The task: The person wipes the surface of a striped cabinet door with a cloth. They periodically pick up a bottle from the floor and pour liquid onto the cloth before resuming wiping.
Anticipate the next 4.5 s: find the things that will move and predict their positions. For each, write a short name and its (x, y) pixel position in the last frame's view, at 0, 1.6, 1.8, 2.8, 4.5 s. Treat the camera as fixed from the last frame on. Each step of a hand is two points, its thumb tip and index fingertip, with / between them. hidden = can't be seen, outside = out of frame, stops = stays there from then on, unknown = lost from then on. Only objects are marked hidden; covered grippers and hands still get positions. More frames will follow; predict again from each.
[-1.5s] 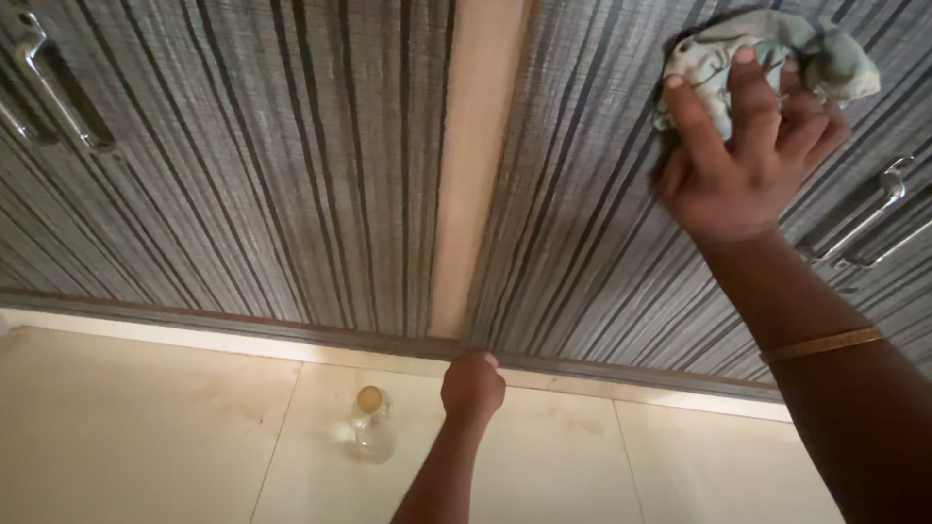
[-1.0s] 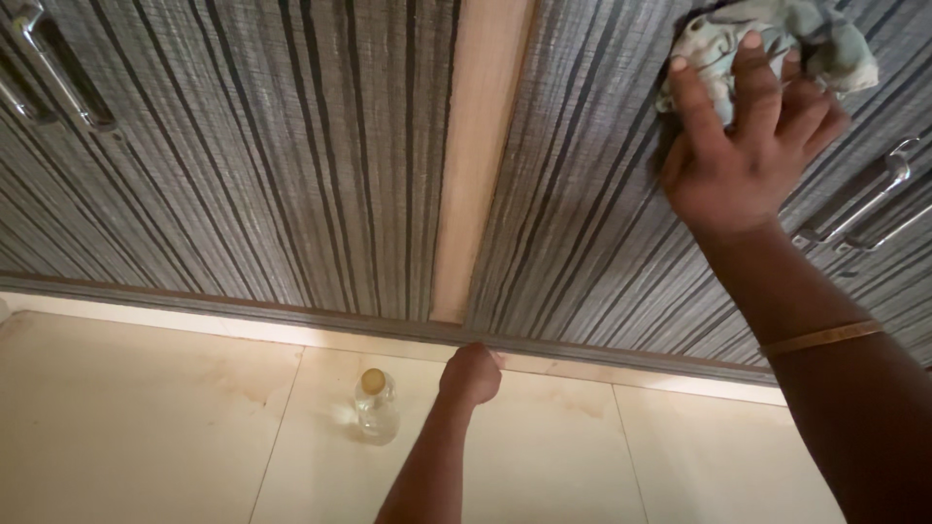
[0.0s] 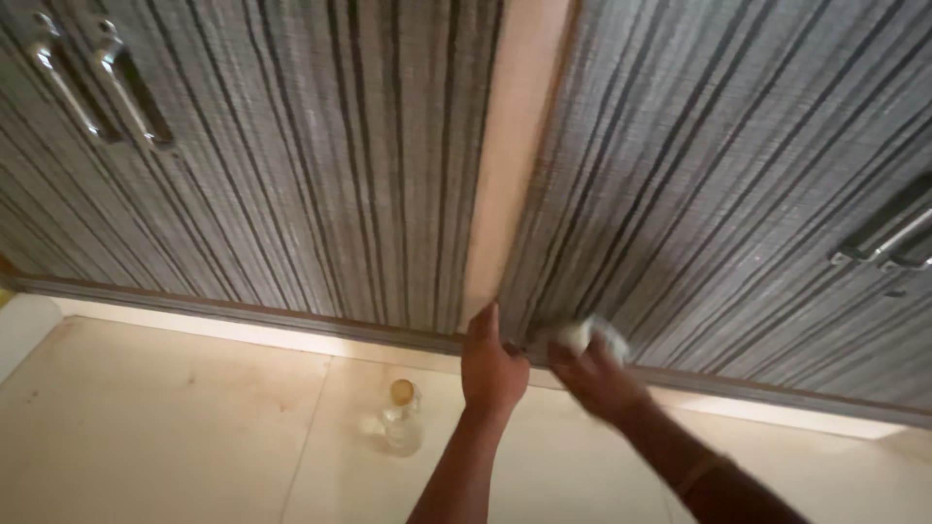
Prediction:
pale green checked cloth: (590, 342) hidden hidden hidden (538, 310)
right hand: (570, 378)/(554, 353) outside outside outside (509, 349)/(500, 328)

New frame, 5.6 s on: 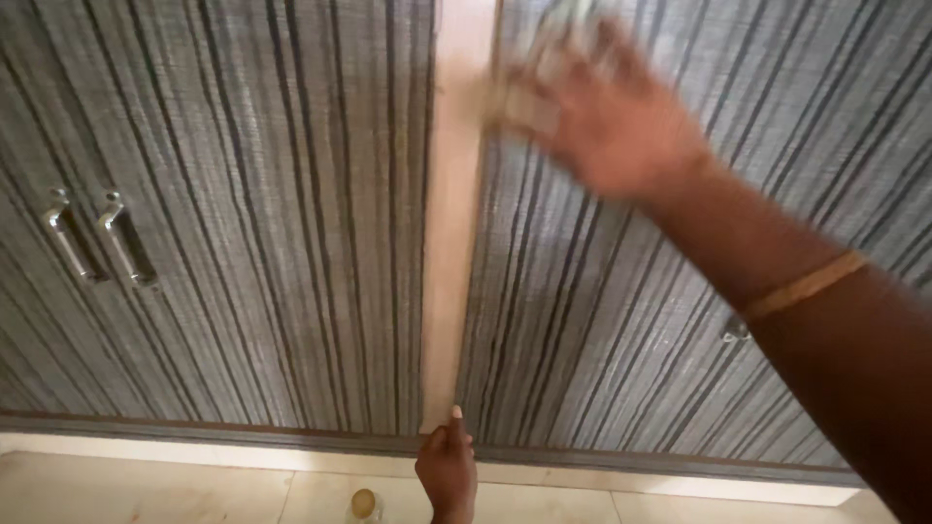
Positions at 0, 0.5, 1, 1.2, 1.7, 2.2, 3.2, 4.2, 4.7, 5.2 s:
pale green checked cloth: (553, 58) (596, 18) (716, 116) (756, 148) (641, 370) (578, 449) (648, 419) hidden hidden (628, 158)
left hand: (456, 412)/(468, 445) (455, 417)/(467, 446) (457, 413)/(468, 439) (457, 414)/(468, 440) (456, 414)/(467, 442) (458, 412)/(466, 436) (458, 411)/(468, 431) (474, 417)/(477, 435) (475, 415)/(477, 439) (453, 415)/(448, 416)
right hand: (557, 130)/(492, 107) (585, 94)/(524, 54) unknown

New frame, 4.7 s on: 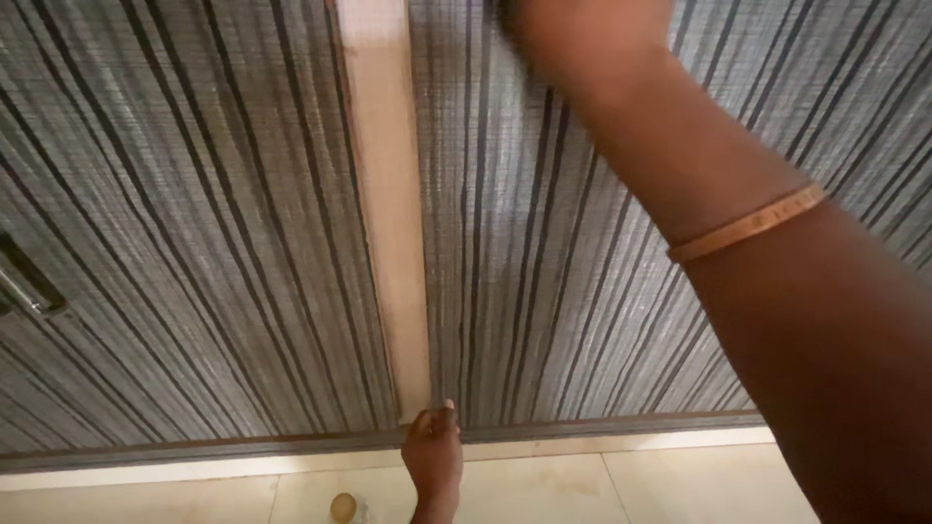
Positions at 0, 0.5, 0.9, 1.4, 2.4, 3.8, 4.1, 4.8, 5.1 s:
pale green checked cloth: hidden (568, 122) (495, 293) (490, 417) (619, 252) hidden (500, 226) (480, 417) (515, 421)
left hand: (448, 404)/(453, 428) (426, 407)/(423, 407) (394, 411)/(421, 409) (408, 402)/(418, 403) (432, 390)/(434, 409) (411, 407)/(411, 404) (392, 409)/(413, 403) (397, 402)/(408, 394) (409, 395)/(415, 395)

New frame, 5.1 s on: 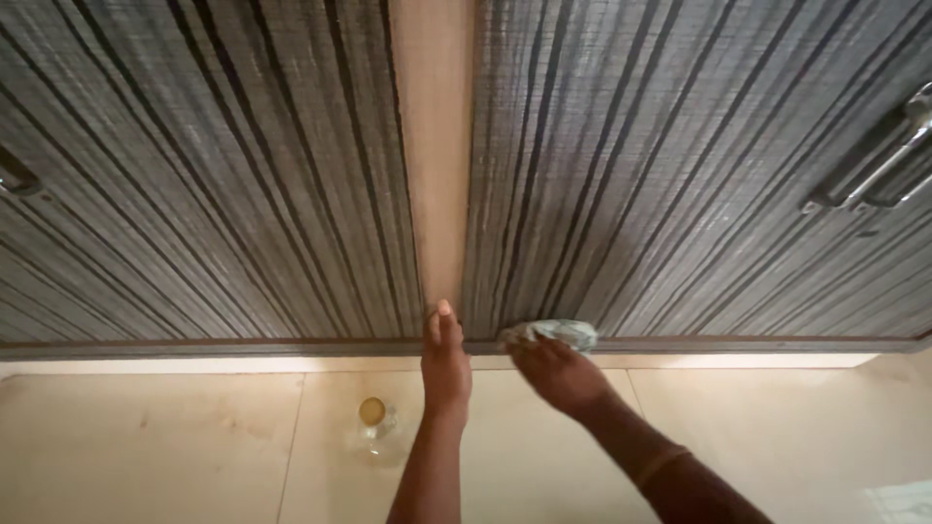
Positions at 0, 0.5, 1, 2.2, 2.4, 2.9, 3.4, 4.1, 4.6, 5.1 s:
pale green checked cloth: (550, 336) (692, 220) outside outside outside (868, 95) (634, 387) (658, 406) (654, 411) (639, 407)
clear bottle with yellow cap: (379, 432) (379, 432) (379, 432) (379, 432) (379, 432) (379, 432) (381, 431) (384, 428) (392, 419) (424, 404)
left hand: (444, 308)/(447, 307) (461, 305)/(466, 326) (464, 308)/(457, 316) (484, 347)/(463, 317) (496, 334)/(446, 325) (508, 350)/(471, 330) (403, 359)/(393, 353) (399, 413)/(349, 392) (416, 418)/(375, 392) (443, 415)/(408, 388)
right hand: (534, 371)/(514, 346) (658, 266)/(619, 232) outside outside outside (802, 137)/(788, 86) (643, 388)/(626, 355) (686, 396)/(639, 363) (683, 402)/(635, 368) (664, 395)/(621, 369)

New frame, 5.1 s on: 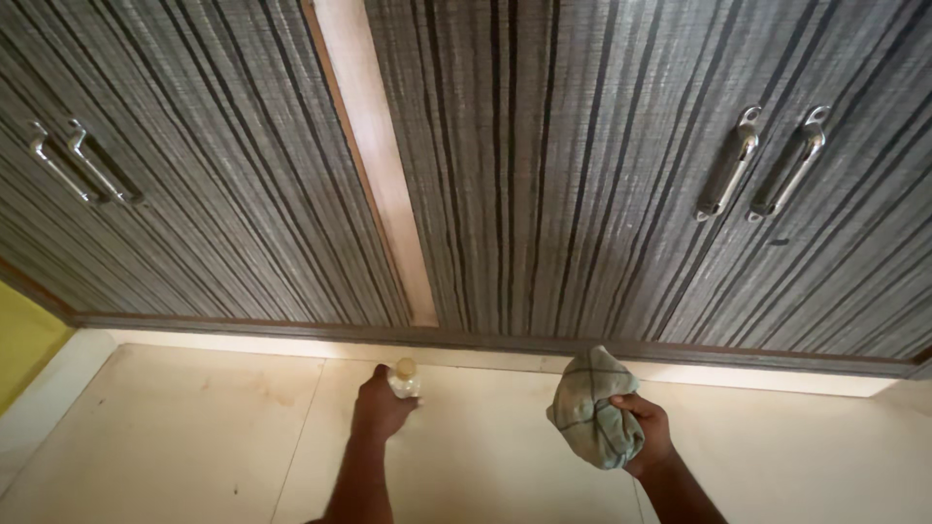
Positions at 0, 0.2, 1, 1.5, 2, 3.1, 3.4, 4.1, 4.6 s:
clear bottle with yellow cap: (405, 389) (432, 398) (495, 441) (485, 444) (472, 452) (473, 458) (463, 449) (460, 451) (454, 432)
left hand: (421, 401)/(395, 375) (450, 399)/(427, 371) (516, 460)/(497, 407) (501, 460)/(491, 414) (504, 467)/(497, 424) (502, 470)/(496, 431) (493, 462)/(488, 422) (487, 463)/(480, 424) (470, 441)/(459, 391)

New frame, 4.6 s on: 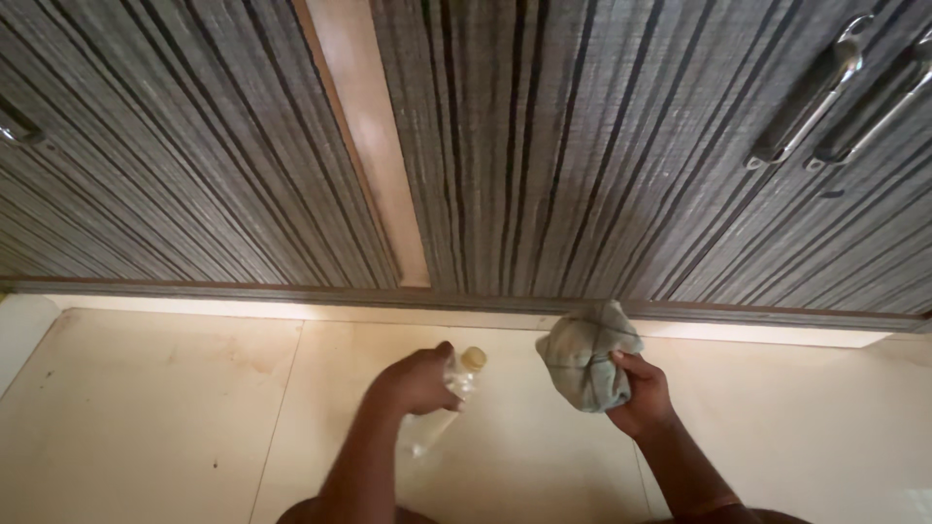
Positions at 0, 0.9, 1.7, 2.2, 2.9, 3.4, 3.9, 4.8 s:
pale green checked cloth: (588, 357) (583, 358) (703, 231) outside outside outside outside outside
clear bottle with yellow cap: (441, 400) (367, 356) (336, 366) (336, 366) (336, 366) (336, 366) hidden hidden
left hand: (458, 409)/(444, 356) (376, 352)/(341, 319) (372, 310)/(317, 291) (426, 297)/(401, 272) (426, 291)/(399, 268) (429, 292)/(406, 268) (432, 292)/(409, 266) (442, 293)/(421, 269)
right hand: (615, 352)/(587, 327) (613, 353)/(588, 326) (694, 264)/(713, 228) outside outside outside outside outside

